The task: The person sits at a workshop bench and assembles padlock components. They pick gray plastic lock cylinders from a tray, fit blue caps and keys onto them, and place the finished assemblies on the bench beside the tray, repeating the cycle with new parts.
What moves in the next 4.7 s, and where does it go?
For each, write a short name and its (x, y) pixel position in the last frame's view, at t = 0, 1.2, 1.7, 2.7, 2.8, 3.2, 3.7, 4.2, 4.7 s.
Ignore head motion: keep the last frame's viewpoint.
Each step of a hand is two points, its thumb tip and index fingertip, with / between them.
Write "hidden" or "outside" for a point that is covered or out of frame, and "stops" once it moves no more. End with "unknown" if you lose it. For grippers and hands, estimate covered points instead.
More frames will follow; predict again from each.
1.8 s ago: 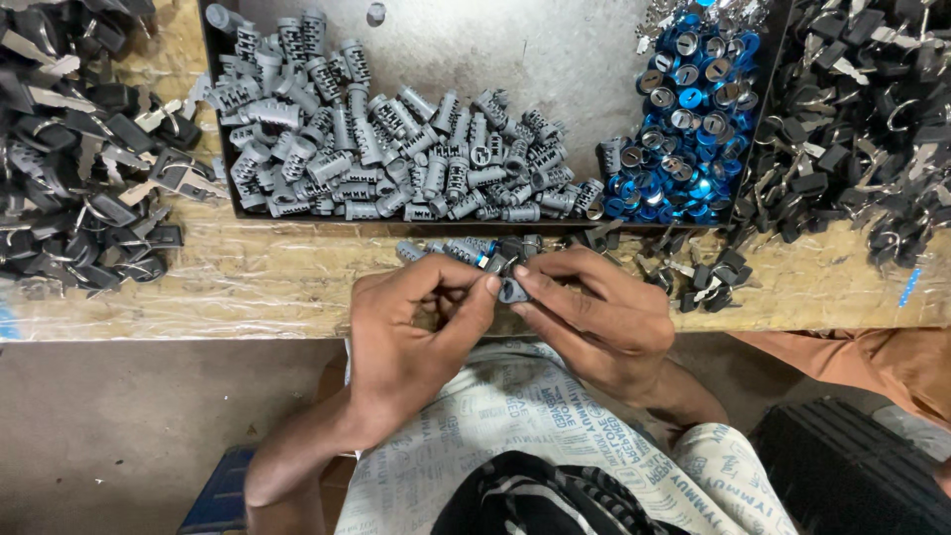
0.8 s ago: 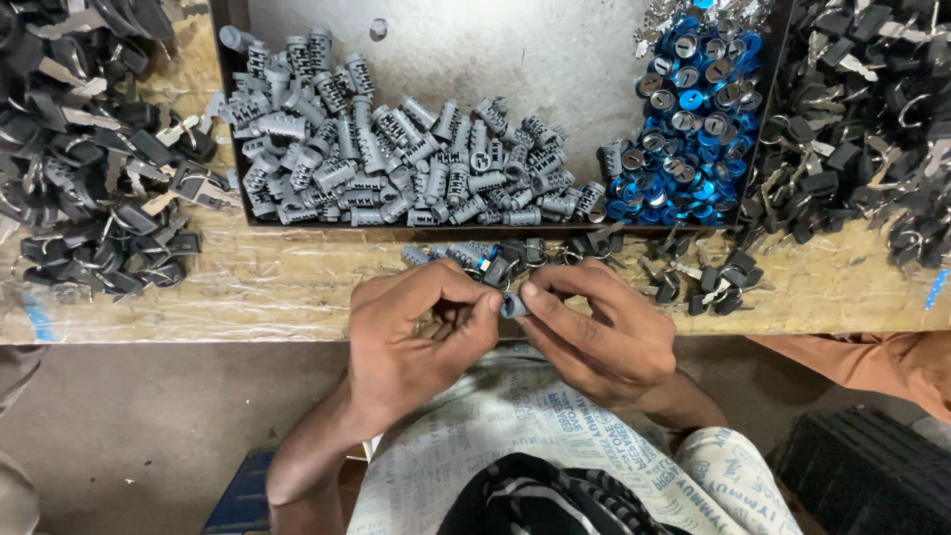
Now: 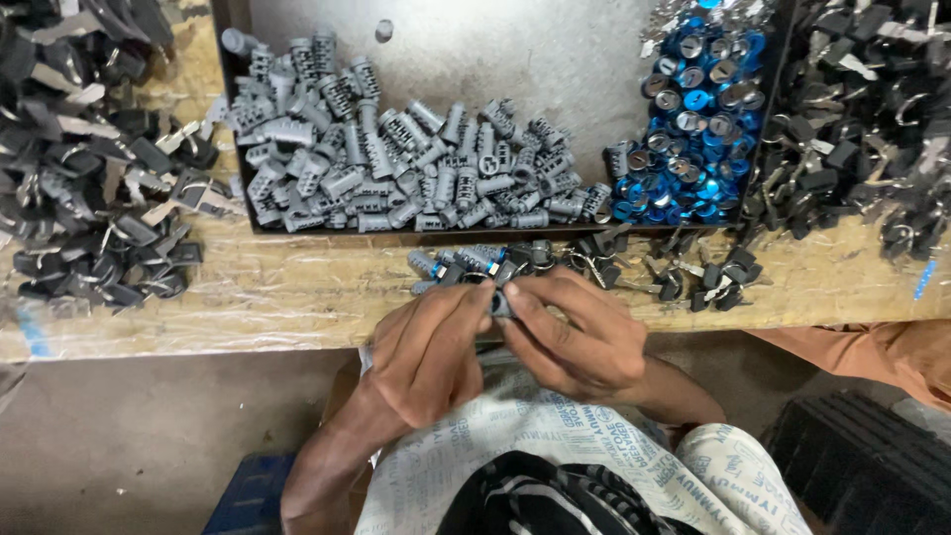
gray plastic lock cylinder: (501, 303) (393, 302) (397, 296) (500, 376) (500, 374) (500, 389) (421, 324) (422, 319) (419, 310)
blue lock cap: hidden hidden (591, 84) (507, 378) (505, 375) (508, 385) (433, 316) (436, 314) (431, 307)
black-headed keys on a ring: hidden hidden hidden (551, 274) (551, 274) (551, 274) (532, 283) (534, 313) (559, 301)
left hand: (464, 321)/(479, 291) (383, 299)/(374, 282) (390, 297)/(378, 280) (511, 386)/(500, 368) (502, 380)/(490, 362) (515, 384)/(522, 366) (427, 322)/(427, 301) (429, 317)/(427, 292) (425, 305)/(424, 285)
right hand: (505, 317)/(518, 290) (714, 63)/(728, 54) (641, 143)/(616, 99) (519, 381)/(514, 356) (511, 412)/(510, 365) (514, 381)/(516, 374) (531, 290)/(541, 267) (545, 333)/(546, 297) (568, 317)/(588, 298)

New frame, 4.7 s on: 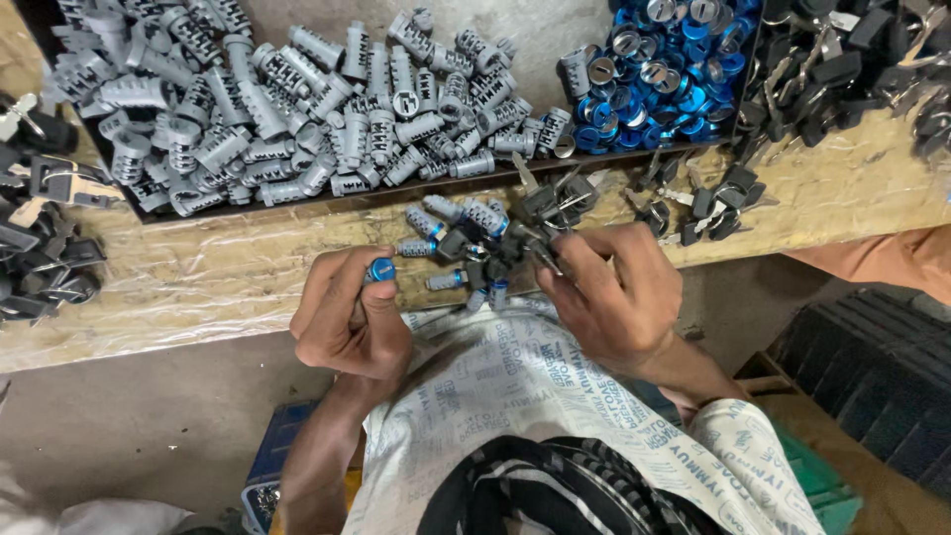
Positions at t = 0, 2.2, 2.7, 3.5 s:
gray plastic lock cylinder: (374, 272) (407, 246) stops
blue lock cap: (382, 269) (443, 244) stops
black-headed keys on a ring: (528, 245) (466, 245) stops
left hand: (380, 266)/(378, 242) (403, 253)/(400, 231) (461, 268)/(477, 261) (383, 234)/(393, 239)
right hand: (544, 260)/(562, 238) outside (496, 268)/(471, 257) outside

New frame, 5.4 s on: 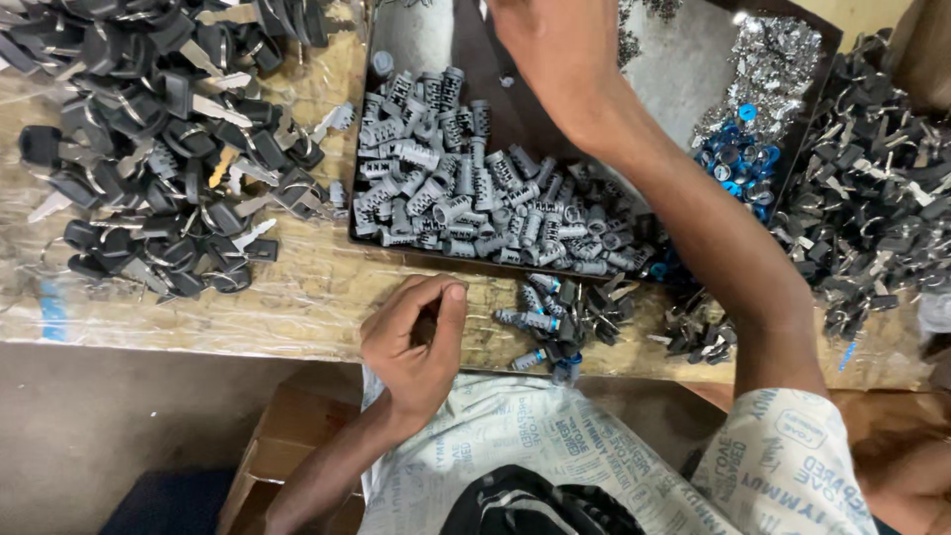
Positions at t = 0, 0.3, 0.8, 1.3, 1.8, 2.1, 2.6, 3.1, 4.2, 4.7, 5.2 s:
gray plastic lock cylinder: (663, 229) (663, 229) (663, 229) (663, 229) (663, 229) (663, 229) (663, 229) (663, 229) (663, 229) (653, 106) (637, 313)
left hand: (455, 285)/(453, 282) (461, 283)/(459, 277) (454, 275)/(451, 271) (543, 340)/(552, 341) (545, 347)/(558, 345) (542, 347)/(550, 343) (527, 348)/(537, 343) (535, 367)/(542, 359) (517, 316)/(521, 322) (508, 328)/(513, 334) (573, 335)/(583, 349)

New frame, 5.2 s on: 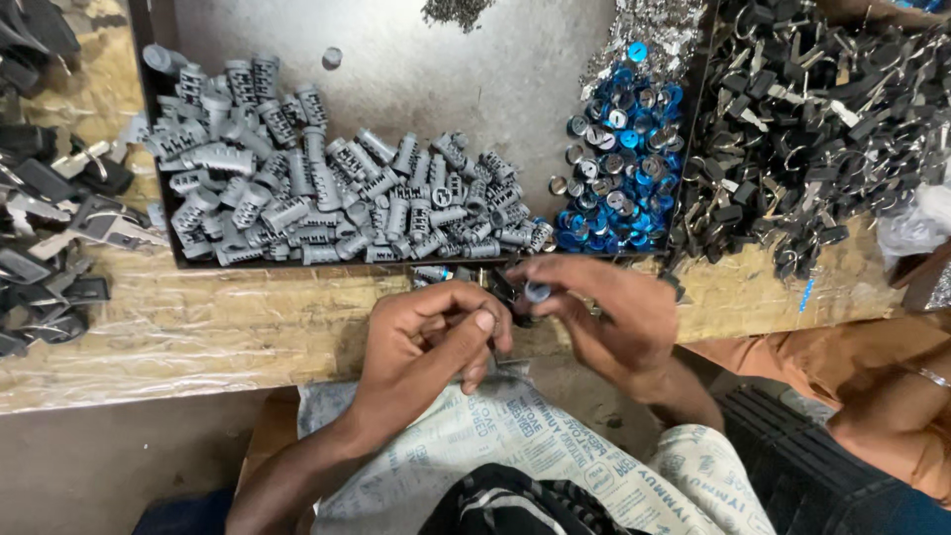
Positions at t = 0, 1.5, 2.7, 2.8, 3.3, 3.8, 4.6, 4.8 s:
gray plastic lock cylinder: (538, 291) (492, 326) (377, 332) (376, 331) (479, 377) (465, 401) (418, 362) (432, 347)
blue lock cap: hidden hidden (533, 115) (528, 109) (486, 370) (463, 366) (427, 360) (439, 345)
black-headed keys on a ring: hidden hidden hidden hidden (523, 293) (523, 293) (525, 333) (593, 353)
left hand: (485, 322)/(499, 334) (484, 326)/(474, 312) (372, 326)/(359, 314) (372, 326)/(362, 314) (471, 378)/(468, 373) (482, 408)/(492, 401) (417, 349)/(427, 331) (439, 339)/(440, 321)
right hand: (542, 278)/(539, 256) (489, 339)/(506, 319) (546, 131)/(546, 100) (537, 127)/(536, 96) (487, 373)/(488, 353) (468, 412)/(485, 397) (525, 332)/(541, 327) (571, 351)/(587, 349)

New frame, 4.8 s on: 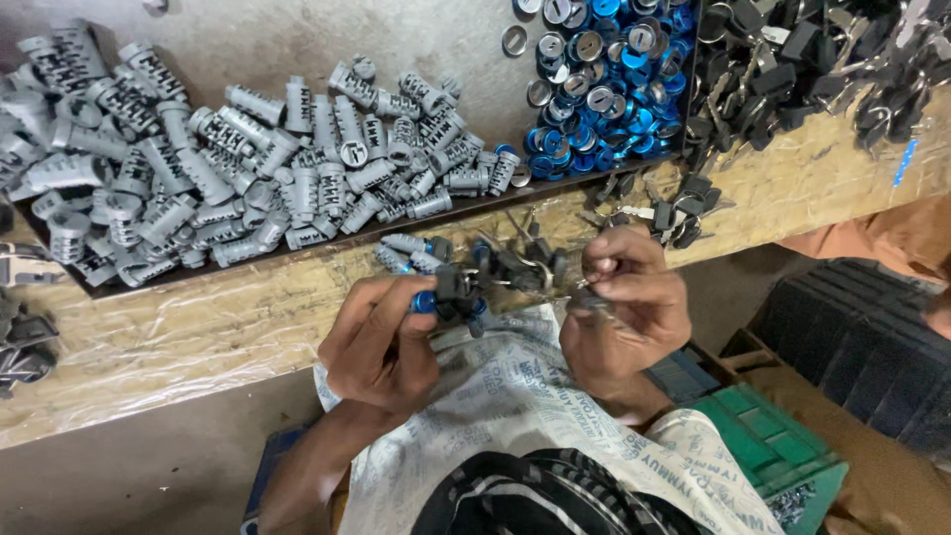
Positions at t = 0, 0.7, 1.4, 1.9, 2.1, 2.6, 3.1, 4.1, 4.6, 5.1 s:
gray plastic lock cylinder: (418, 305) (421, 297) (408, 285) (402, 285) (403, 290) (397, 292) (395, 286) (385, 270) (385, 284) (385, 284)
blue lock cap: (425, 302) (435, 289) (421, 272) (417, 271) (418, 276) (412, 278) (411, 273) (402, 269) (404, 282) (404, 282)
black-headed keys on a ring: (591, 294) (463, 258) (456, 247) (453, 247) (453, 250) (447, 252) (447, 250) (441, 255) stops
left hand: (423, 296)/(422, 276) (426, 285)/(434, 259) (433, 271)/(429, 244) (431, 269)/(424, 244) (432, 270)/(427, 244) (431, 271)/(426, 245) (429, 268)/(426, 245) (387, 265)/(381, 244) (371, 266)/(369, 249) (444, 299)/(460, 281)
right hand: (573, 289)/(593, 283) (498, 288)/(451, 266) outside outside outside (667, 426)/(633, 402) (681, 362)/(655, 351) (814, 19)/(778, 48) unknown

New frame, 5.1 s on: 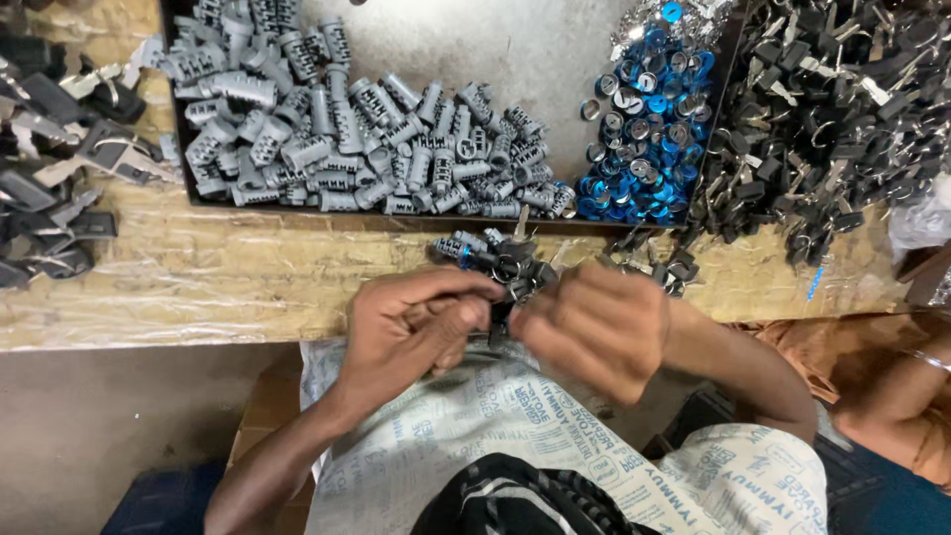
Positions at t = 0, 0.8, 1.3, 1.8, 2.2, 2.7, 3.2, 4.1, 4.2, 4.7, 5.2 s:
small metal pin: hidden hidden hidden hidden (523, 294) (496, 287) hidden hidden hidden hidden hidden
left hand: (472, 310)/(486, 299) (398, 258)/(397, 261) (402, 259)/(401, 263) (395, 253)/(400, 255) (480, 301)/(480, 301) (483, 286)/(483, 286) (394, 245)/(399, 247) (403, 251)/(413, 253) (439, 276)/(448, 279) (460, 303)/(473, 305) (457, 325)/(465, 326)
right hand: (539, 303)/(536, 294) (570, 10)/outside outside outside/(566, 4) (534, 300)/(514, 304) (514, 283)/(498, 289) (497, 92)/(491, 73) (470, 248)/(485, 243) (461, 291)/(478, 285) (487, 312)/(507, 317) (505, 348)/(505, 322)

